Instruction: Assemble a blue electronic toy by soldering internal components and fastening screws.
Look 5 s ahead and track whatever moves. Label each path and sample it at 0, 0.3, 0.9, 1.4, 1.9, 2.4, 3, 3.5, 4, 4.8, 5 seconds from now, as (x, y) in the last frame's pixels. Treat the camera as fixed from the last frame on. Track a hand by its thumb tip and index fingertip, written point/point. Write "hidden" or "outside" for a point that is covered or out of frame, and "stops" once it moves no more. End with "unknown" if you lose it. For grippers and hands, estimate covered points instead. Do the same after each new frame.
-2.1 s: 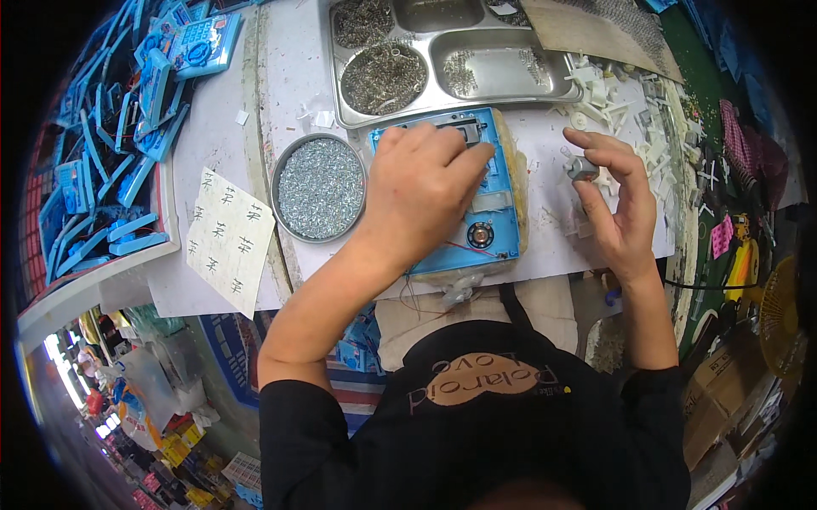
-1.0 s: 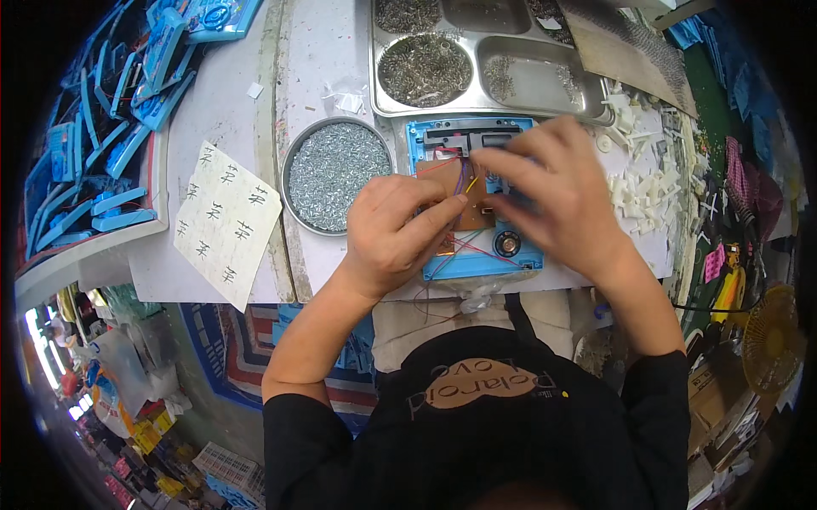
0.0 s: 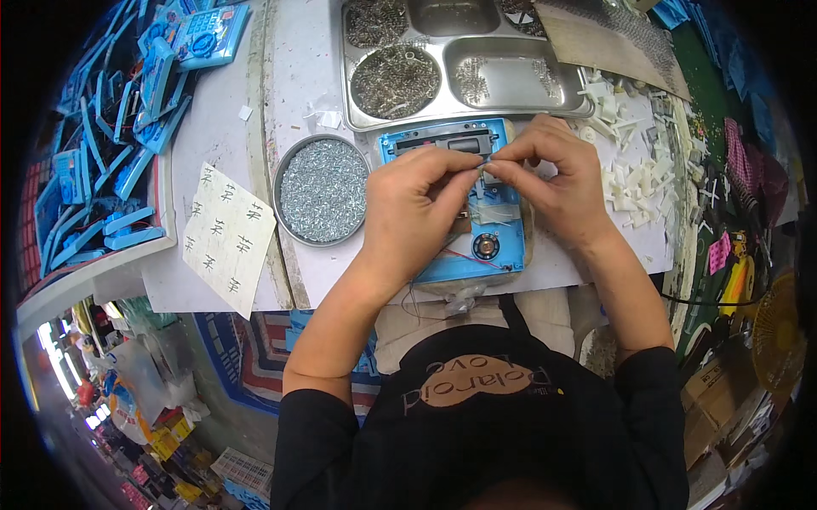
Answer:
black-handled soldering iron: hidden hidden hidden (609, 235) (583, 233) (579, 231) (581, 232) (589, 238) (604, 232) (600, 231) (598, 237)
left hand: (467, 180)/(471, 162) (476, 181)/(476, 174) (477, 183)/(475, 174) (477, 185)/(477, 175) (476, 185)/(476, 175) (476, 187)/(475, 173) (474, 186)/(475, 173) (475, 185)/(475, 174) (477, 186)/(477, 175) (471, 195)/(474, 184) (476, 194)/(483, 187)
right hand: (493, 170)/(504, 160) (711, 215)/(717, 206) (764, 296)/(766, 281) (607, 257)/(617, 225) (571, 253)/(583, 223) (566, 250)/(576, 221) (569, 248)/(579, 221) (575, 249)/(586, 228) (591, 248)/(607, 223) (589, 246)/(603, 220) (584, 252)/(599, 227)

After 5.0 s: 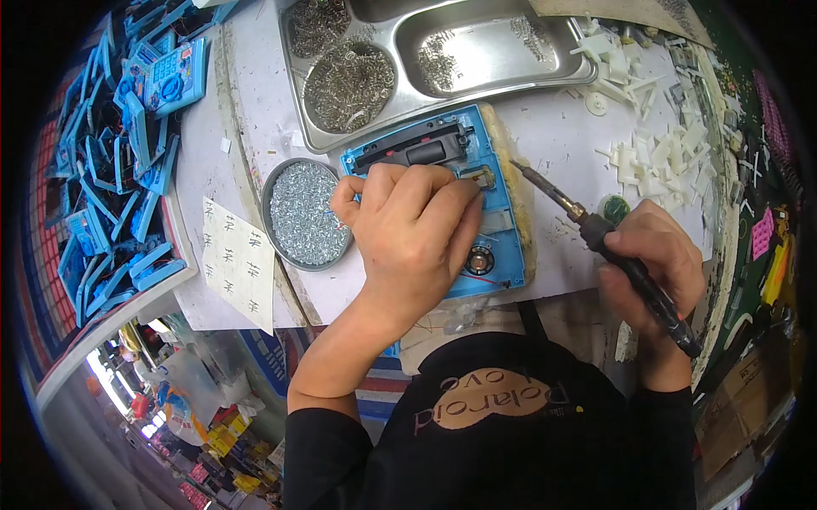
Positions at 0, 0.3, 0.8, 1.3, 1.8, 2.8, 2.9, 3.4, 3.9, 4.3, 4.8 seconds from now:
black-handled soldering iron: (611, 247) (600, 259) (578, 269) (601, 262) (605, 261) (524, 176) (471, 151) (465, 147) (565, 242) (535, 241) (538, 240)
left hand: (464, 199)/(466, 192) (467, 198)/(466, 193) (468, 198)/(467, 194) (472, 201)/(468, 196) (468, 198)/(467, 193) (427, 183)/(424, 173) (431, 184)/(427, 173) (428, 188)/(424, 184) (424, 188)/(414, 188) stops
right hand: (594, 264)/(611, 237) (583, 271)/(596, 246) (570, 274)/(569, 262) (584, 272)/(596, 259) (587, 270)/(601, 257) (497, 222)/(494, 134) (453, 195)/(430, 113) (441, 179)/(416, 117) (544, 243)/(547, 224) (519, 245)/(512, 230) (527, 242)/(513, 237)

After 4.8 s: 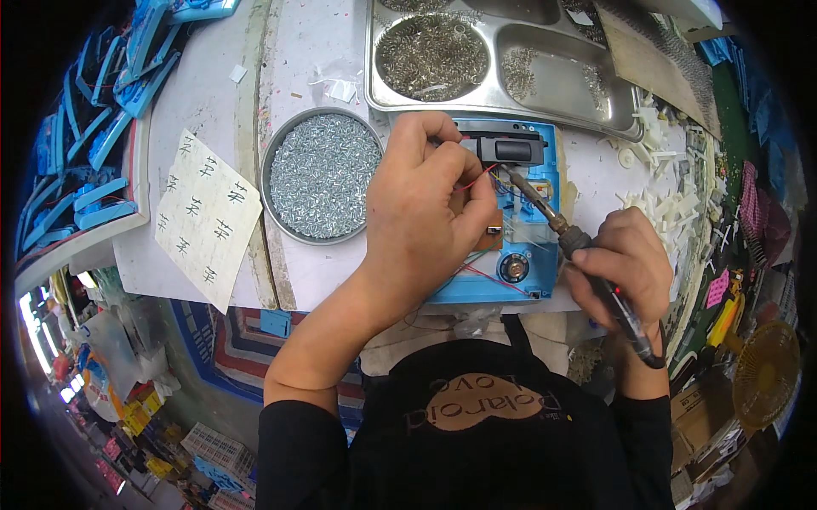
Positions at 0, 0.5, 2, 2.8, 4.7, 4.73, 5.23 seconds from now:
black-handled soldering iron: (588, 258) (590, 248) (615, 254) (616, 256) (610, 254) (610, 254) (618, 261)
right hand: (567, 258)/(579, 250) (569, 248)/(584, 229) (593, 264)/(614, 239) (594, 267)/(616, 242) (588, 263)/(606, 239) (589, 264)/(607, 240) (595, 269)/(615, 243)

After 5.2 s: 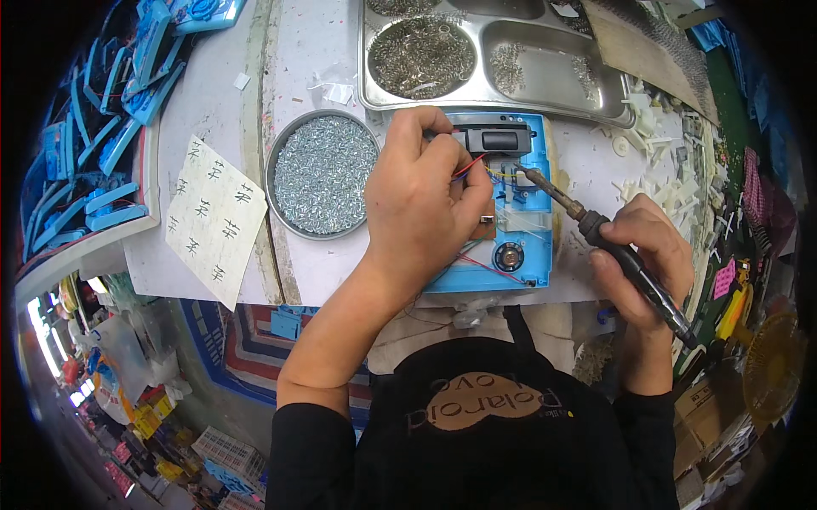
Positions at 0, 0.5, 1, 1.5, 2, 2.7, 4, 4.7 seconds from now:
black-handled soldering iron: (611, 245) (653, 248) (572, 209) (649, 270) (608, 303) (615, 305) (620, 304) (633, 303)
left hand: (476, 169)/(459, 168) (516, 233)/(524, 219) (499, 208)/(494, 199) (495, 233)/(498, 223) (486, 239)/(498, 229) (487, 242)/(495, 230) (492, 252)/(497, 242) (495, 263)/(515, 255)
right hand: (589, 254)/(607, 227) (636, 259)/(658, 228) (543, 208)/(553, 162) (629, 283)/(649, 251) (588, 305)/(592, 284) (597, 310)/(603, 288) (600, 310)/(609, 284) (614, 306)/(623, 280)

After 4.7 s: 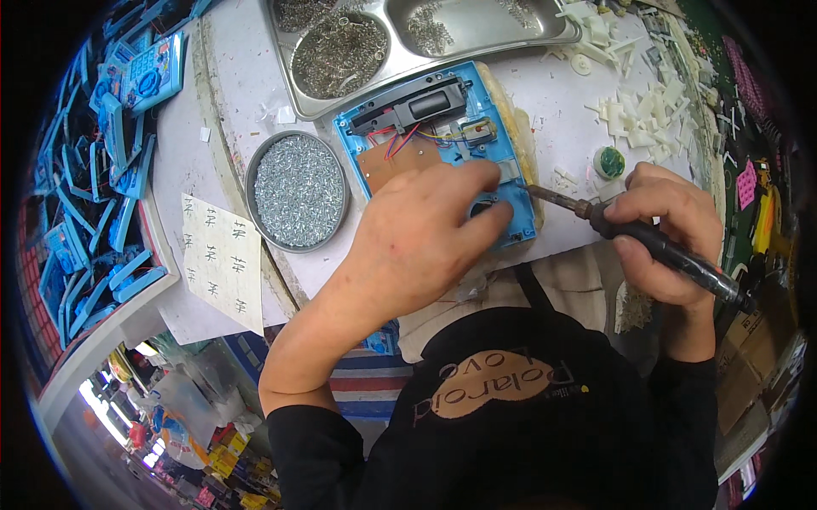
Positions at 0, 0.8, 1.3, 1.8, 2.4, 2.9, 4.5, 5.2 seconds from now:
black-handled soldering iron: (636, 233) (710, 203) (799, 248) hidden hidden hidden hidden hidden
left hand: (477, 227)/(493, 213) (457, 238)/(456, 199) (438, 232)/(441, 198) (439, 229)/(435, 204) (462, 193)/(464, 165) (465, 178)/(466, 139) (452, 110)/(447, 76) (313, 174)/(319, 120)
right hand: (615, 243)/(616, 210) (717, 216)/(714, 180) unknown

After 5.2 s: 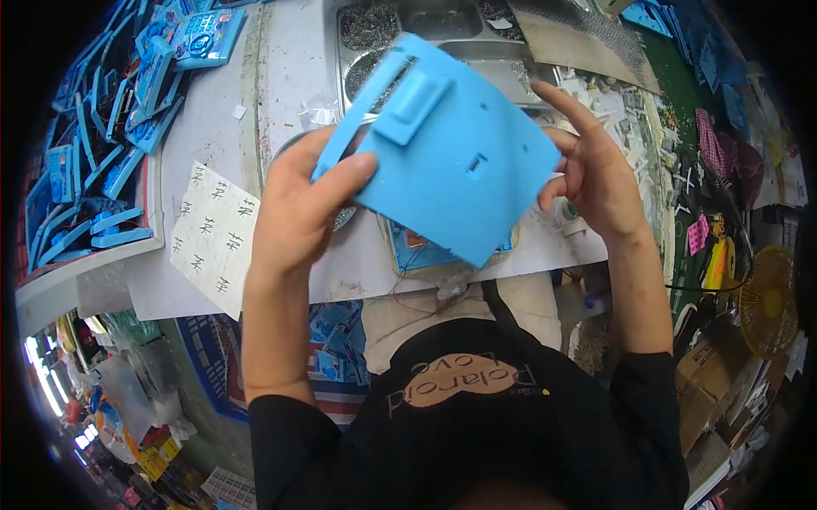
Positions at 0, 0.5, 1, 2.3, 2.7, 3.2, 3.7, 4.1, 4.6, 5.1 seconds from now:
blue plastic back cover: (447, 147) (458, 185) (441, 187) stops
left hand: (363, 161)/(368, 126) (436, 210)/(382, 142) (422, 212)/(375, 155) (421, 286)/(416, 286) (339, 224)/(331, 220) (315, 202)/(309, 203) (337, 186)/(332, 188) (377, 163)/(367, 167) (391, 157)/(376, 157) (401, 165)/(386, 166)
right hand: (580, 125)/(530, 98) (510, 230)/(529, 163) (496, 229)/(494, 168) (495, 252)/(449, 168) (501, 253)/(460, 167) (337, 172)/(342, 169) (380, 91)/(392, 81) (475, 113)/(487, 106) (452, 86)/(455, 77) (324, 143)/(322, 139)

